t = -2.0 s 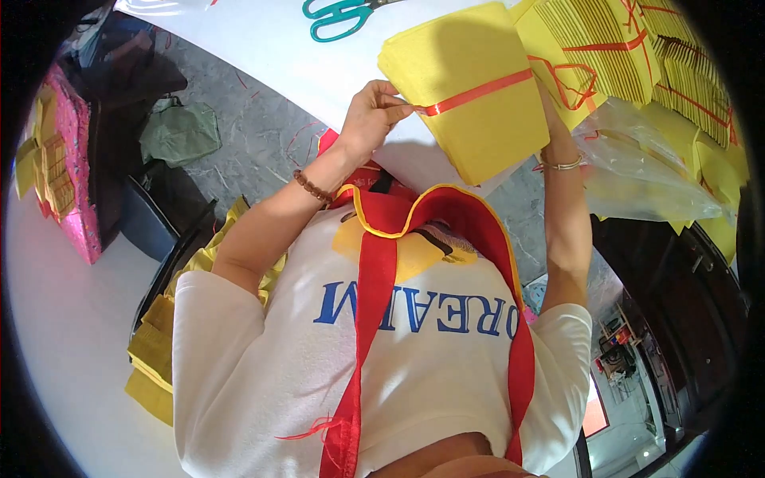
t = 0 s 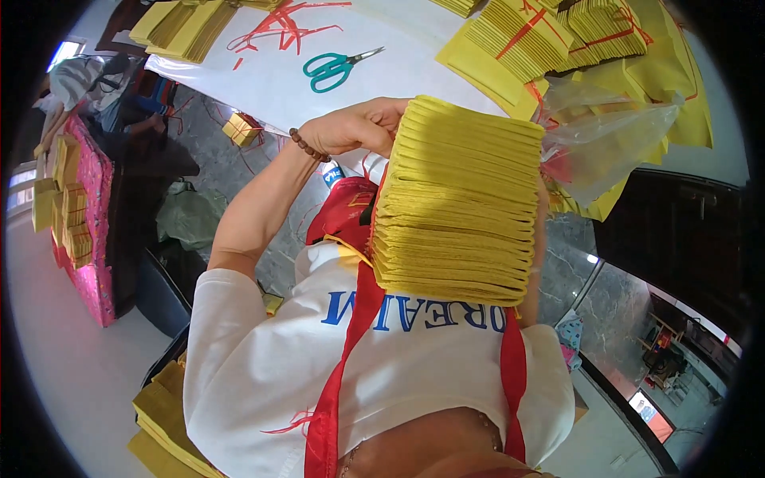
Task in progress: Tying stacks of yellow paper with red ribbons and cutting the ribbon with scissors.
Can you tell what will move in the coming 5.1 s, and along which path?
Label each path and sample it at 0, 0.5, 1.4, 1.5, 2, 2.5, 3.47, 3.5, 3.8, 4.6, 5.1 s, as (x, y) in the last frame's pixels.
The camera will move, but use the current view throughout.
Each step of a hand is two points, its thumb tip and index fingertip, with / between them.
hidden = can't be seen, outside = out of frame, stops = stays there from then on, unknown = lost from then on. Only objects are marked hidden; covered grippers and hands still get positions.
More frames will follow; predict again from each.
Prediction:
stack of yellow paper: (458, 201) (443, 200) (433, 189) (435, 191) (448, 201) (455, 193) (445, 186) (446, 184) (445, 183) (450, 196) (445, 196)
red tying ribbon: (377, 209) (363, 199) (353, 191) (358, 194) (382, 145) (380, 191) (366, 144) (365, 144) (363, 149) (415, 102) (448, 76)
left hand: (393, 151)/(445, 120) (375, 151)/(430, 124) (361, 140)/(416, 110) (369, 143)/(419, 117) (467, 59)/(483, 43) (533, 138)/(538, 123) (441, 112)/(446, 101) (439, 109)/(443, 102) (414, 102)/(421, 101) (408, 107)/(419, 110) (489, 63)/(489, 65)
right hand: (534, 155)/(510, 141) (453, 97)/(434, 111) (410, 115)/(398, 118) (402, 125)/(390, 129) (432, 149)/(411, 148) (424, 48)/(402, 43) (464, 109)/(439, 100) (465, 107)/(440, 99) (454, 125)/(431, 119) (490, 170)/(467, 164) (503, 169)/(482, 163)

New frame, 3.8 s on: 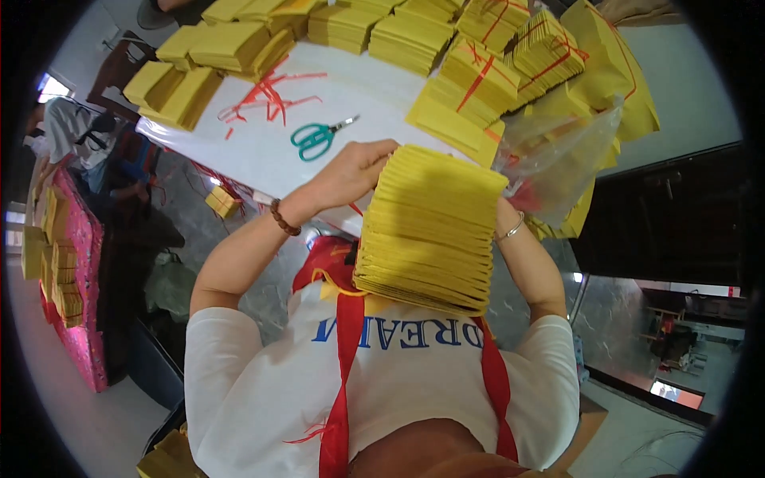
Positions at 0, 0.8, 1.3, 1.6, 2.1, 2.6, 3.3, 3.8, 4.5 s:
stack of yellow paper: (430, 229) (437, 240) (431, 243) (434, 234) (451, 218) (430, 209) (398, 146) (402, 139) (430, 160)
red tying ribbon: (356, 209) (397, 163) (421, 136) (486, 165) (444, 213) (406, 252) (370, 141) (399, 137) (429, 175)
left hand: (399, 163)/(403, 162) (394, 168)/(402, 170) (455, 121)/(454, 122) (524, 153)/(513, 157) (460, 179)/(484, 150) (415, 201)/(449, 159) (356, 118)/(357, 122) (380, 120)/(357, 111) (389, 133)/(386, 114)
right hand: (430, 179)/(410, 176) (466, 213)/(446, 211) (477, 210)/(458, 208) (473, 209)/(457, 204) (474, 204)/(451, 192) (463, 204)/(443, 201) (455, 167)/(438, 158) (503, 163)/(487, 165) (407, 117)/(395, 127)

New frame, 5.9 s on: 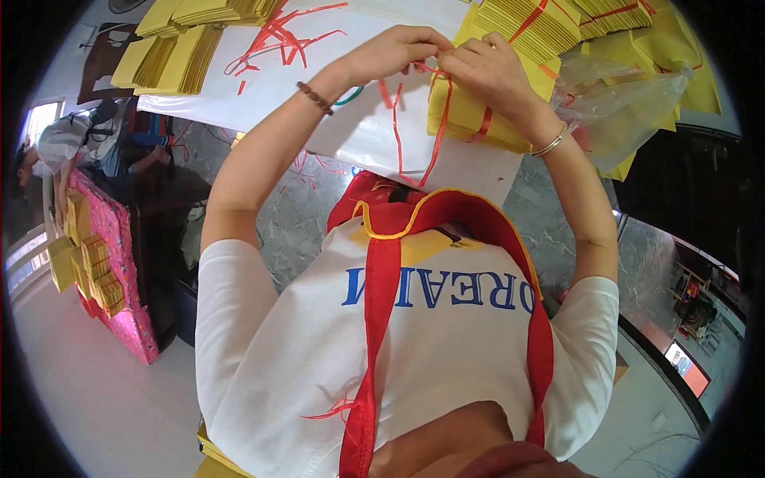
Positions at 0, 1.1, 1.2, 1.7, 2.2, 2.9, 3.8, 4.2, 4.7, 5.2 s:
red tying ribbon: (447, 90) (453, 78) (452, 76) (455, 74) (453, 77) (452, 62) (443, 72) (444, 84) (450, 70) (450, 70)
left hand: (441, 47)/(447, 54) (439, 58)/(460, 41) (442, 70)/(461, 54) (434, 57)/(433, 54) (434, 69)/(428, 69) (428, 43)/(440, 42) (442, 85)/(447, 92) (443, 80)/(443, 74) (443, 65)/(446, 68) (442, 51)/(447, 51)
right hand: (452, 71)/(451, 66) (462, 69)/(467, 68) (462, 66)/(468, 67) (477, 80)/(473, 74) (463, 79)/(458, 81) (448, 71)/(448, 73) (453, 72)/(449, 67) (452, 80)/(448, 73) (456, 56)/(455, 53) (454, 60)/(453, 55)

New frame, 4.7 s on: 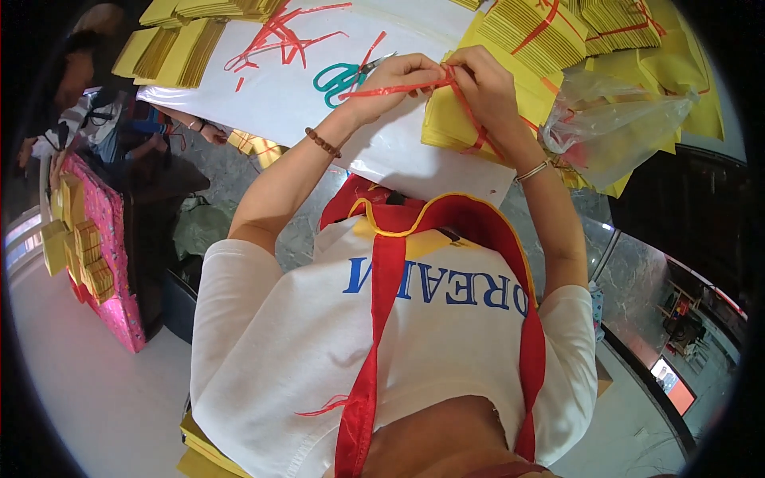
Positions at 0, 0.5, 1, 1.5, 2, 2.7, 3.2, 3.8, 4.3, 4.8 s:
red tying ribbon: (449, 78) (449, 77) (450, 87) (452, 90) (452, 82) (481, 91) (485, 87) (464, 98) stops
teal-handled scissors: (344, 80) (344, 80) (344, 80) (344, 80) (353, 74) (360, 155) (464, 199) (326, 121) (368, 105) (365, 109)
short red ribbon piece: hidden hidden hidden hidden hidden hidden hidden (527, 79) outside (242, 59)
left hand: (441, 74)/(444, 77) (441, 59)/(447, 60) (426, 66)/(425, 64) (404, 64)/(411, 52) (345, 85)/(344, 70) (359, 159)/(369, 136) (466, 177)/(478, 156) (349, 106)/(347, 97) (373, 110)/(375, 101) (371, 105)/(380, 91)
right hand: (455, 65)/(454, 62) (453, 70)/(452, 64) (462, 86)/(458, 79) (470, 104)/(472, 96) (457, 81)/(460, 74) (496, 63)/(491, 59) (509, 91)/(505, 82) (506, 79)/(506, 65) (299, 0)/outside (280, 76)/(281, 56)

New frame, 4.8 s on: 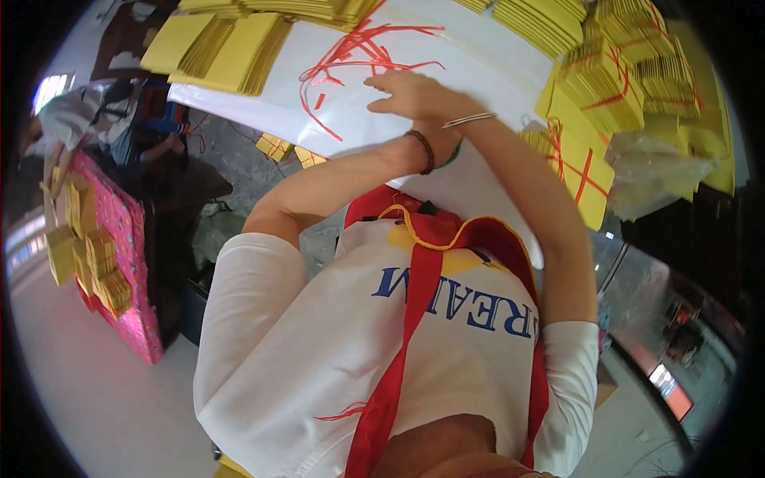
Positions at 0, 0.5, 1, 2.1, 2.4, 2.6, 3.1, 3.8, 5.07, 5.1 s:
stack of yellow paper: (571, 167) (571, 167) (554, 178) (552, 174) (554, 168) (547, 165) (534, 155) (545, 155) (637, 62) (637, 62)
red tying ribbon: (574, 167) (574, 167) (545, 168) (543, 169) (557, 149) (555, 144) (527, 150) (546, 141) (657, 67) (657, 67)
teal-handled scissors: (455, 151) (437, 138) stops
short red ribbon piece: (323, 78) (302, 107) stops
left hand: (454, 143)/(459, 128) (511, 122)/(510, 107) (536, 132)/(520, 122) (535, 147)/(529, 111) (549, 211)/(560, 179) (551, 215)/(565, 187) (514, 112)/(509, 118) (493, 128)/(503, 124) (559, 56)/(566, 73) (555, 65)/(563, 82)
right hand: (374, 106)/(368, 80) (632, 195)/(626, 179) (602, 206)/(575, 187) (594, 182)/(593, 162) (584, 179)/(587, 155) (576, 178)/(579, 154) (573, 166)/(552, 152) (585, 182)/(568, 160) (614, 157)/(608, 148) (598, 160)/(594, 153)

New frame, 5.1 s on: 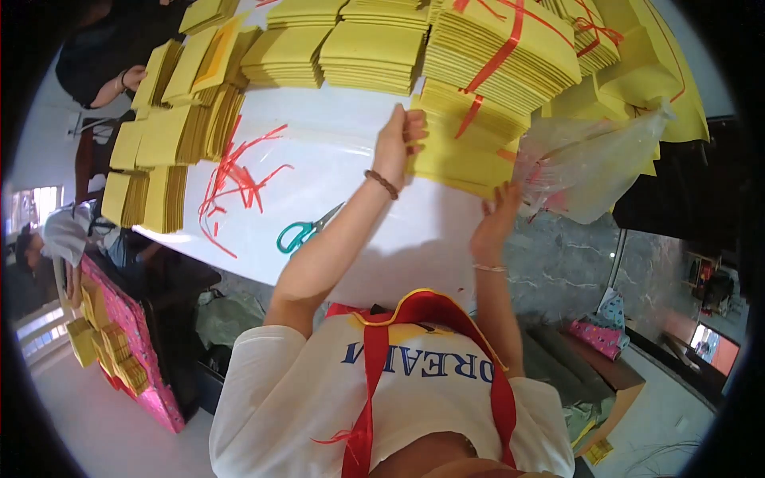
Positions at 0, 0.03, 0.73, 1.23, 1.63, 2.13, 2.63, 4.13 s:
stack of yellow paper: (372, 57) (372, 57) (372, 57) (372, 57) (372, 57) (380, 54) (375, 59) (410, 242)
left hand: (396, 99)/(422, 110) (397, 113)/(423, 123) (413, 178)/(418, 174) (345, 187)/(354, 179) (358, 129)/(364, 117) (357, 78)/(366, 59) (350, 71)/(354, 62) (366, 275)/(359, 196)
right hand: (519, 182)/(517, 170) (500, 194)/(501, 183) (405, 211)/(403, 194) (332, 220)/(334, 207) (372, 140)/(372, 133) (445, 72)/(421, 81) (437, 71)/(414, 72) (423, 273)/(441, 230)

